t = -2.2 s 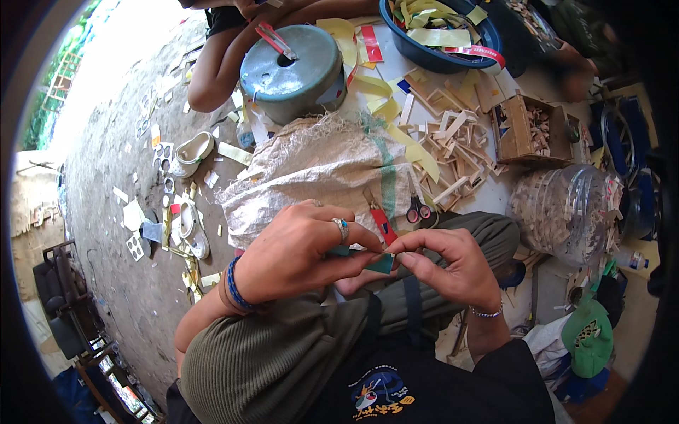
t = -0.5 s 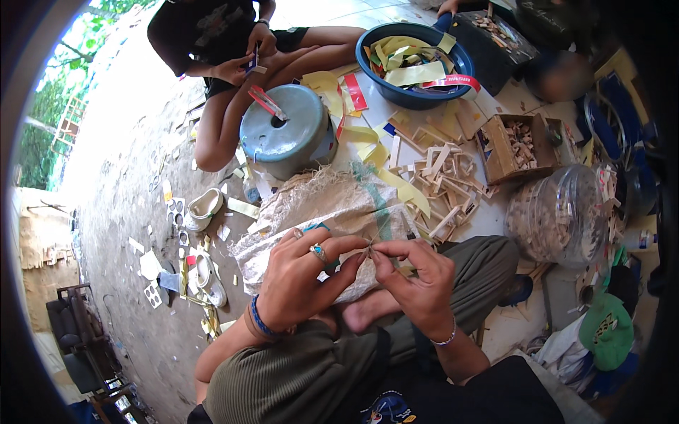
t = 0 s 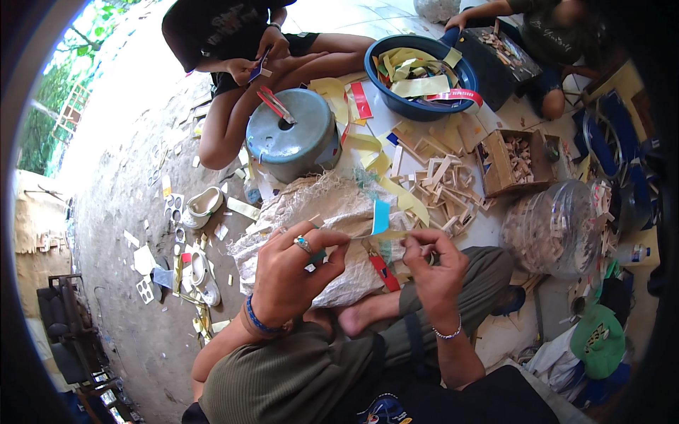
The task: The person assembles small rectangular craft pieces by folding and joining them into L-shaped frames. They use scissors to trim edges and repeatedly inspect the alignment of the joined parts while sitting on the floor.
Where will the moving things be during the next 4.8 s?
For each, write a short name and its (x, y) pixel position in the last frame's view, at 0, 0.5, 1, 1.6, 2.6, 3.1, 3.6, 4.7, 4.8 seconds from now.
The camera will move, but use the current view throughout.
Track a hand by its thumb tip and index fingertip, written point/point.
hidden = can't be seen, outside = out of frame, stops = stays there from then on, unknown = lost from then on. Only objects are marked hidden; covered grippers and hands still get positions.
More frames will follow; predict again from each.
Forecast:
teal-covered wooden frame piece: (316, 254) (300, 221) (334, 245) (346, 237) (373, 206) (342, 196) (354, 187) (350, 193) (350, 192)
teal rectangular sticker: (380, 217) (387, 231) (410, 309) (412, 189) (439, 184) (416, 239) (375, 241) (378, 235) (377, 235)
left hand: (342, 254)/(343, 241) (339, 255)/(341, 252) (358, 310)/(370, 299) (371, 321)/(388, 302) (377, 248)/(373, 204) (345, 219)/(346, 192) (356, 224)/(355, 198) stops
right hand: (408, 242)/(414, 233) (384, 251)/(373, 250) (400, 292)/(383, 316) (404, 230)/(402, 201) (388, 249)/(426, 201) (421, 241)/(422, 223) (381, 242)/(383, 241) (384, 235)/(392, 247) (383, 234)/(391, 247)

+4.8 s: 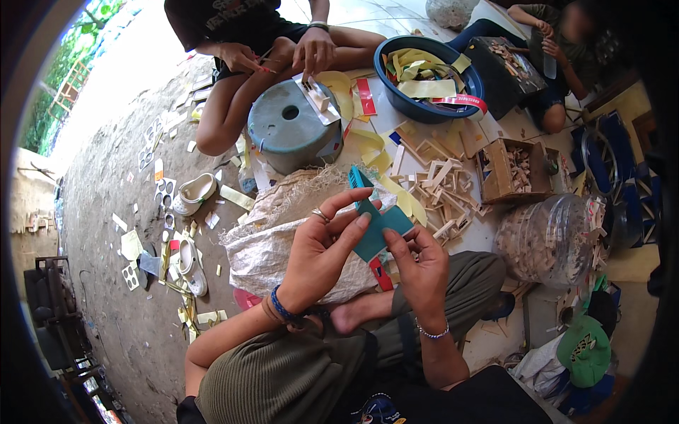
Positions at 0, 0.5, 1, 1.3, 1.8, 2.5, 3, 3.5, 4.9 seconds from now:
teal-covered wooden frame piece: (359, 188) (358, 187) (354, 185) (351, 185) (348, 187) (342, 182) (354, 180) (389, 193) (419, 308)
teal rectangular sticker: (382, 233) (385, 231) (381, 230) (380, 230) (376, 231) (377, 226) (377, 230) hidden (354, 237)
left hand: (364, 221)/(367, 191) (370, 232)/(367, 191) (367, 230)/(361, 192) (366, 229)/(361, 192) (365, 231)/(357, 191) (355, 236)/(353, 193) (359, 241)/(362, 210) (380, 262)/(379, 204) (338, 245)/(344, 238)
right hand: (387, 233)/(393, 246) (387, 231)/(390, 246) (383, 231)/(387, 247) (383, 232)/(387, 246) (396, 226)/(386, 246) (370, 242)/(385, 218) (376, 243)/(383, 222) (389, 253)/(395, 236) (384, 283)/(397, 267)

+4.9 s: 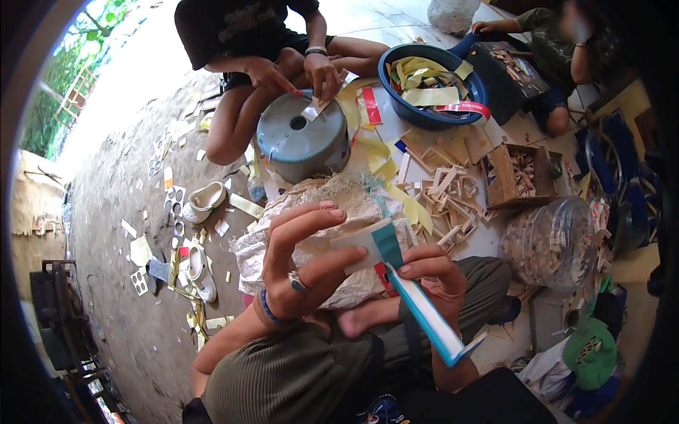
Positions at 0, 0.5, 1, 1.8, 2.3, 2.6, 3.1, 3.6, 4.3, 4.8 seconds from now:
teal-covered wooden frame piece: (422, 311) (409, 299) (386, 290) (383, 291) (375, 302) (364, 291) (346, 319) (347, 317) (361, 308) (364, 311)
teal rectangular sticker: (361, 244) (371, 233) (367, 234) (376, 232) (381, 237) (387, 245) (386, 263) (406, 239) (395, 270) (399, 286)
left hand: (345, 251)/(351, 244) (381, 264)/(381, 227) (375, 250)/(376, 232) (373, 251)/(377, 231) (379, 262)/(385, 241) (376, 264)/(385, 250) (374, 286)/(388, 264) (372, 284)/(378, 253) (376, 269)/(379, 258) (375, 267)/(380, 259)
right hand: (389, 287)/(402, 272) (376, 284)/(399, 249) (395, 263)/(411, 245) (387, 246)/(398, 234) (406, 256)/(413, 242) (418, 267)/(419, 230) (411, 276)/(408, 271) (428, 247)/(427, 237) (409, 282)/(401, 266) (401, 285)/(392, 235)

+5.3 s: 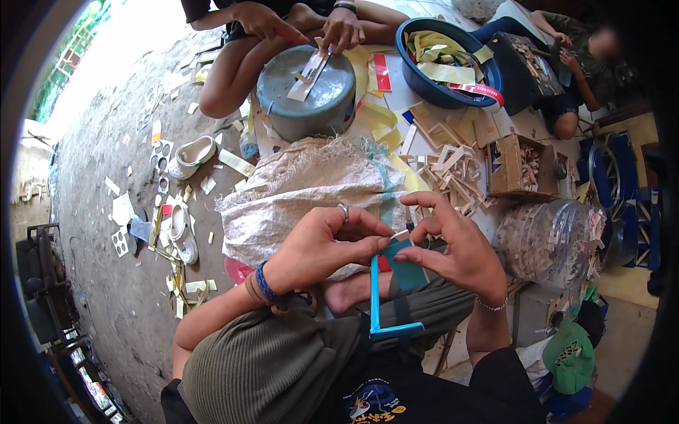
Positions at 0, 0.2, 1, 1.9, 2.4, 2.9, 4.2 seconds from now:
teal-covered wooden frame piece: (376, 294) (376, 295) (373, 295) (371, 292) (372, 292) (373, 293) (349, 231)
teal rectangular sticker: (406, 266) (407, 267) (409, 270) (409, 263) (409, 262) (411, 261) (396, 243)
right hand: (402, 258)/(406, 202) (402, 258)/(404, 204) (404, 255)/(396, 223) (405, 250)/(398, 202) (407, 247)/(399, 200) (407, 245)/(399, 201) (397, 212)/(398, 208)

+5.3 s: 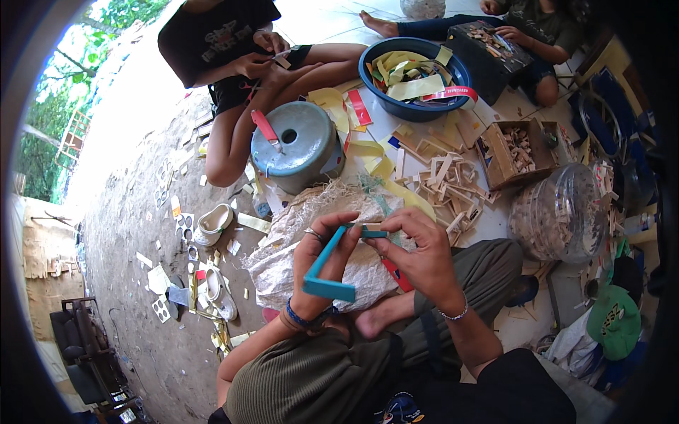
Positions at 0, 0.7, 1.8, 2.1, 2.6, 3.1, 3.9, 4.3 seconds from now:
teal-covered wooden frame piece: (326, 254) (325, 264) (353, 238) (363, 230) (352, 211) (354, 206) (359, 239) (349, 233)
teal rectangular sticker: (377, 234) (379, 221) (394, 234) (378, 254) (384, 234) (397, 227) (382, 236) (369, 233)
left hand: (357, 232)/(353, 217) (354, 239)/(351, 225) (358, 252)/(355, 239) (355, 240)/(352, 232) (359, 234)/(356, 220) (375, 256)/(369, 213) (360, 251)/(353, 229) (353, 243)/(342, 222)
right hand: (375, 244)/(384, 228) (382, 224)/(370, 231) (384, 246)/(378, 229) (378, 263)/(373, 241) (380, 258)/(373, 245) (392, 235)/(390, 224) (374, 242)/(371, 229) (370, 248)/(362, 222)

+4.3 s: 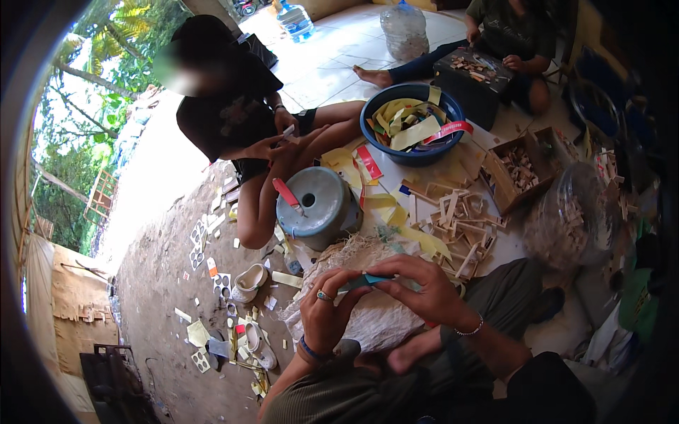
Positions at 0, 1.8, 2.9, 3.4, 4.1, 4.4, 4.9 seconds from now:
teal-covered wooden frame piece: (363, 281) (362, 307) (341, 240) (307, 219) (323, 211) (337, 207) (372, 207)
left hand: (368, 289)/(355, 272) (368, 285)/(364, 266) (346, 282)/(342, 265) (324, 279)/(322, 270) (332, 256)/(340, 247) (346, 250)/(352, 242) (383, 254)/(384, 245)
right hand: (382, 291)/(372, 270) (383, 281)/(380, 270) (354, 287)/(344, 271) (333, 275)/(326, 257) (347, 278)/(350, 262) (364, 265)/(363, 254) (393, 270)/(389, 262)

